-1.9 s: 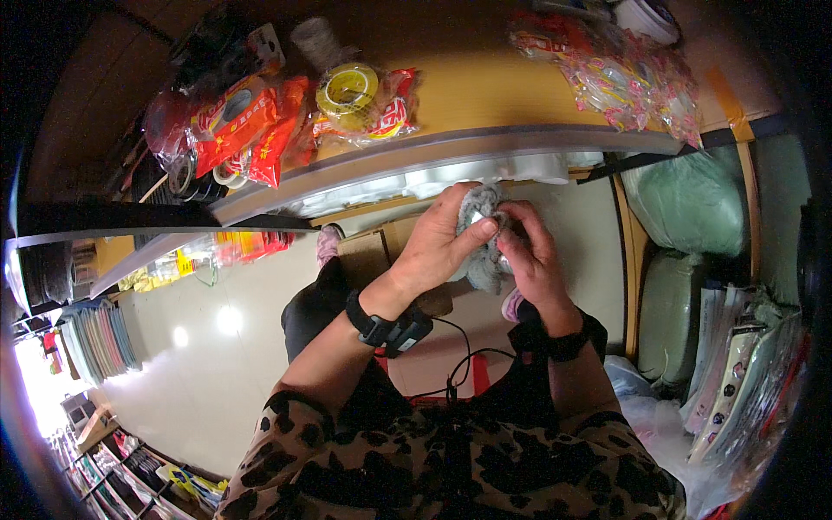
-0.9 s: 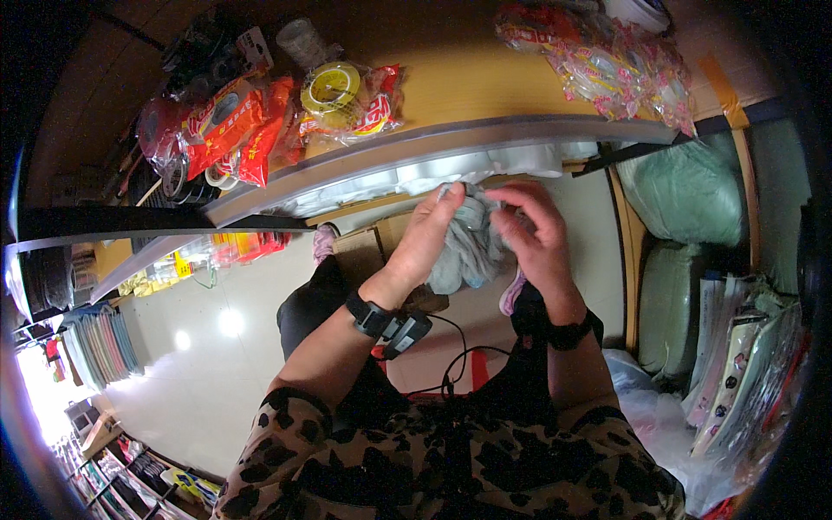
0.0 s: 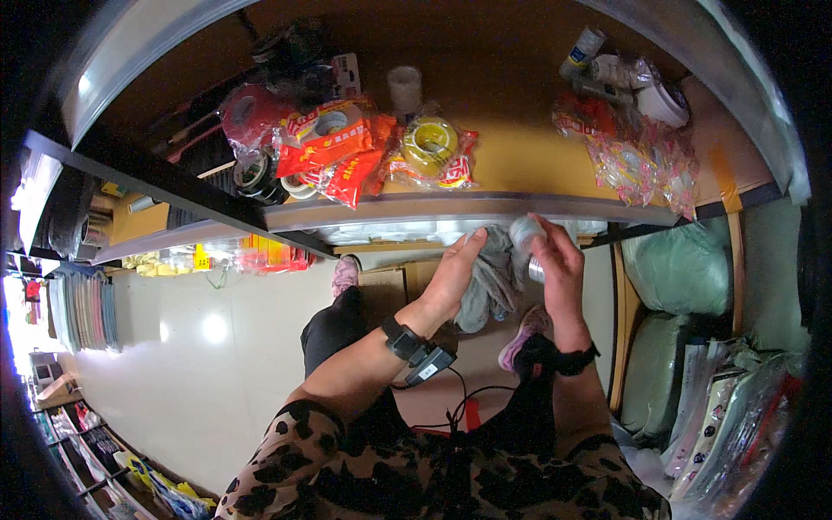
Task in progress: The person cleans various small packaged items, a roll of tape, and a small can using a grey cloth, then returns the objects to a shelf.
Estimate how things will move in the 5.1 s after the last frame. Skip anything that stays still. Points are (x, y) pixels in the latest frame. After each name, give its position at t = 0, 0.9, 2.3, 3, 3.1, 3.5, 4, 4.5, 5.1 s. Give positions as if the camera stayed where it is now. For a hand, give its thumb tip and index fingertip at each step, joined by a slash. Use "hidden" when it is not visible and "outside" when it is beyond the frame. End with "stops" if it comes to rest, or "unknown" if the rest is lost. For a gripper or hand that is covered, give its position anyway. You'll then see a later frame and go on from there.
grey cloth: (490, 282) (495, 278) (497, 298) (508, 292) (504, 290) (519, 288) (515, 293) (505, 286) (506, 288)
small clear tape roll: (525, 233) (439, 130) stops
small clear tape roll: (536, 269) (553, 196) (522, 259) (507, 258) (503, 255) (511, 260) (512, 253) (508, 250) (501, 254)
left hand: (481, 231)/(500, 234) (480, 227)/(499, 227) (507, 243)/(519, 247) (508, 276)/(509, 251) (506, 273)/(510, 247) (517, 282)/(514, 248) (519, 269)/(519, 237) (497, 239)/(515, 240) (483, 239)/(499, 248)
right hand: (535, 232)/(533, 208) (559, 165)/(539, 158) (529, 264)/(521, 258) (535, 262)/(537, 241) (524, 274)/(520, 253) (539, 264)/(531, 265) (543, 254)/(532, 249) (515, 272)/(518, 265) (537, 254)/(534, 247)

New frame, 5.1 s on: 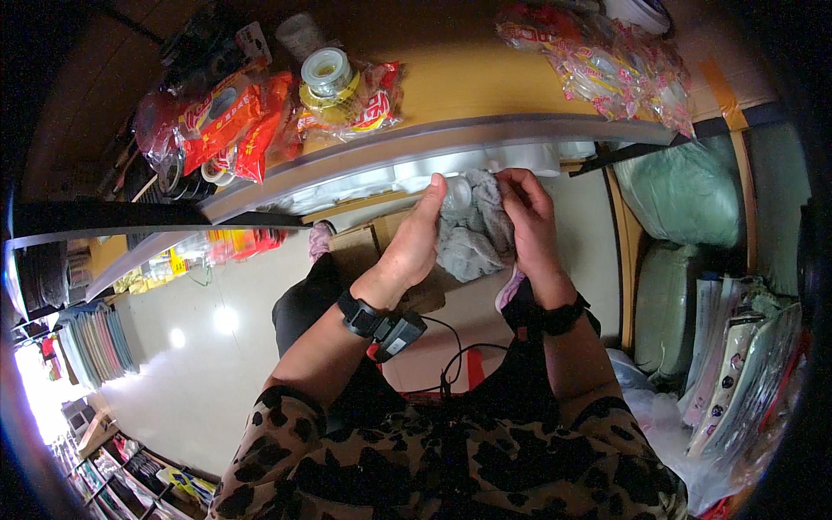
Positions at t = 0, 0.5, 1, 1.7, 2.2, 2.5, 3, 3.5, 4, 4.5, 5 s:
grey cloth: (473, 234) (472, 227) (454, 245) (458, 237) (448, 236) (458, 241) (502, 249) (537, 246) (583, 249) (609, 223) (604, 215)
small clear tape roll: (455, 196) (455, 194) (482, 201) (351, 60) (323, 50) (326, 56) stops
tape roll in pink-patterned clear wrapper: (584, 68) (584, 68) (584, 68) (584, 68) (584, 68) (584, 68) (584, 68) (584, 68) (584, 68) (608, 84) (615, 160)
left hand: (436, 181)/(463, 187) (464, 191)/(470, 188) (472, 203)/(467, 197) (455, 191)/(457, 189) (443, 186)/(448, 185) (445, 200)/(450, 192) (517, 231)/(505, 188) (543, 221)/(546, 183) (600, 182)/(589, 160) (584, 95)/(596, 60) (602, 113)/(599, 115)
right hand: (501, 190)/(497, 182) (492, 196)/(489, 175) (482, 229)/(489, 187) (369, 81)/(380, 38) (358, 71)/(372, 17) (483, 194)/(481, 166) (533, 220)/(520, 201) (561, 274)/(541, 252) (608, 235)/(583, 204) (636, 215)/(622, 191) (619, 211)/(608, 188)

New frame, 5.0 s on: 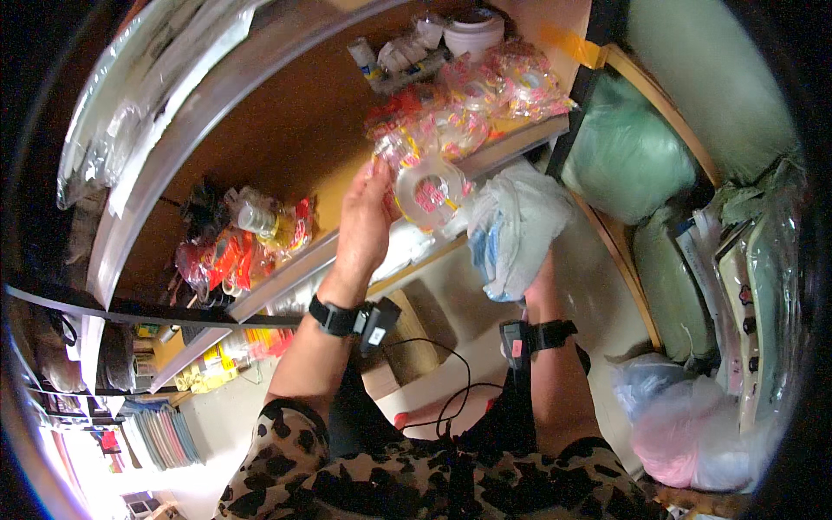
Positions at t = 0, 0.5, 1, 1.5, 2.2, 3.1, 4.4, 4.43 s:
grey cloth: (516, 229) (457, 242) (447, 241) (434, 263) (438, 302) (443, 257) (449, 260) (454, 257)
tape roll in pink-patterned clear wrapper: (429, 190) (412, 261) (395, 279) (394, 298) (410, 289) (398, 271) (373, 245) (369, 243)
left hand: (388, 168)/(407, 165) (389, 249)/(405, 242) (381, 256)/(392, 256) (388, 265)/(399, 264) (382, 262)/(370, 252) (376, 276)/(397, 265) (357, 256)/(366, 238) (353, 254)/(362, 238)
right hand: (525, 218)/(513, 203) (452, 236)/(457, 216) (422, 249)/(424, 237) (439, 250)/(433, 246) (401, 295)/(394, 278) (447, 238)/(434, 239) (458, 225)/(443, 222) (461, 224)/(445, 222)

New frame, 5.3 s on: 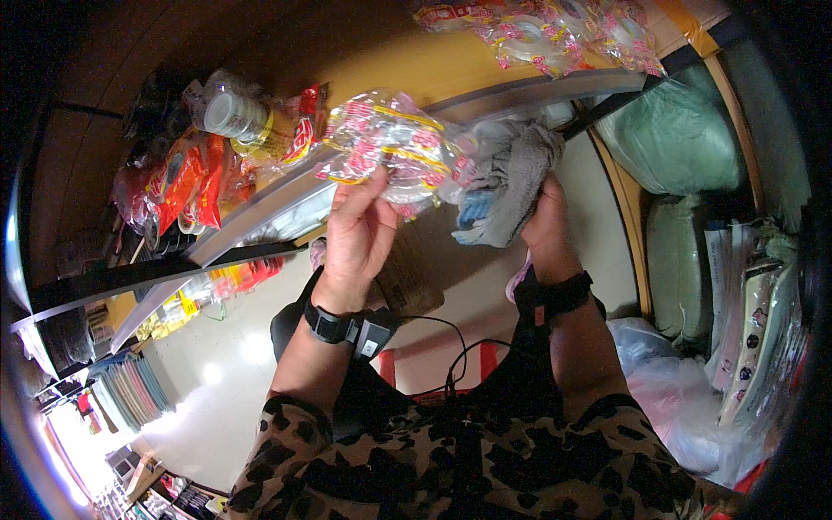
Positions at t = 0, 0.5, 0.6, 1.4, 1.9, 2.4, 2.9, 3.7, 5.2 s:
grey cloth: (507, 179) (459, 221) (471, 212) (514, 177) (513, 183) (501, 168) (461, 174) hidden (397, 251)
tape roll in pink-patterned clear wrapper: (393, 151) (415, 154) (417, 155) (405, 156) (435, 174) (461, 197) (470, 238) (383, 239) (285, 63)
left hand: (378, 174)/(383, 161) (428, 181)/(417, 154) (418, 179)/(414, 159) (395, 169)/(402, 162) (433, 189)/(439, 174) (434, 200)/(450, 196) (471, 235)/(483, 227) (401, 205)/(429, 203) (402, 230)/(412, 224)
right hand: (537, 161)/(511, 148) (475, 198)/(458, 177) (482, 190)/(468, 169) (519, 172)/(499, 153) (525, 171)/(500, 157) (491, 203)/(482, 178) (500, 219)/(484, 195) (468, 227)/(467, 193) (381, 33)/(387, 20)

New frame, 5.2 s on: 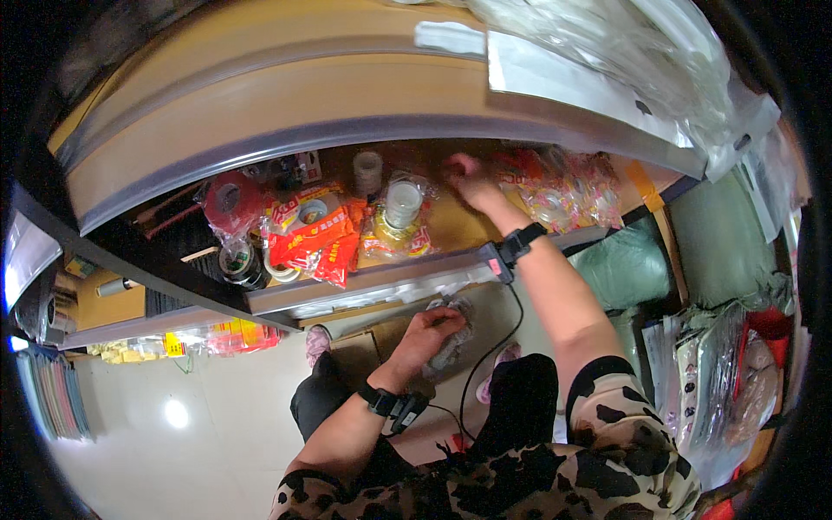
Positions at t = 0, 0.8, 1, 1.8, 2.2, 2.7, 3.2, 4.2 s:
grey cloth: (449, 338) (464, 338) (465, 342) (470, 341) (475, 341) (514, 314) (490, 314) (490, 339)
tape roll in red and yellow wrapper: (517, 169) (519, 155) (529, 161) (492, 299) (487, 297) (476, 302) (472, 316) (482, 318)
left hand: (459, 322)/(460, 320) (474, 321)/(475, 321) (473, 320)/(475, 320) (486, 310)/(486, 304) (476, 305)/(482, 299) (472, 307)/(470, 286) (479, 306)/(475, 291) (475, 300)/(463, 287)
right hand: (454, 171)/(457, 161) (527, 163)/(527, 149) (553, 175)/(544, 164) (514, 295)/(496, 294) (493, 325)/(489, 294) (539, 296)/(537, 284) (495, 309)/(501, 284) (496, 307)/(489, 291)

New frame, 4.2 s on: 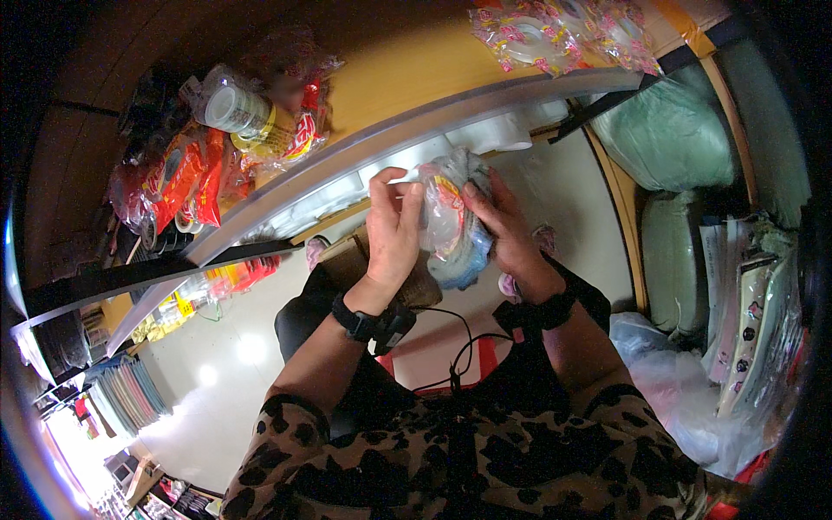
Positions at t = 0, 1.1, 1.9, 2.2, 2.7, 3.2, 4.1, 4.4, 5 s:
grey cloth: (468, 240) (488, 221) (476, 189) (459, 196) (478, 238) (467, 242) (480, 239) (480, 240) (488, 238)
tape roll in red and yellow wrapper: (443, 214) (431, 206) (456, 249) (459, 249) (435, 184) (471, 174) (461, 171) (469, 172) (473, 172)
left hand: (425, 192)/(414, 174) (417, 210)/(424, 170) (444, 252)/(451, 207) (448, 254)/(452, 219) (418, 188)/(417, 167) (428, 211)/(431, 206) (458, 226)/(463, 230) (458, 229)/(462, 235) (438, 203)/(444, 200)
right hand: (468, 195)/(462, 172) (487, 180)/(475, 170) (473, 214)/(480, 208) (471, 201)/(473, 205) (481, 199)/(463, 200) (491, 175)/(473, 178) (484, 178)/(467, 173) (488, 208)/(482, 170) (500, 176)/(491, 162)

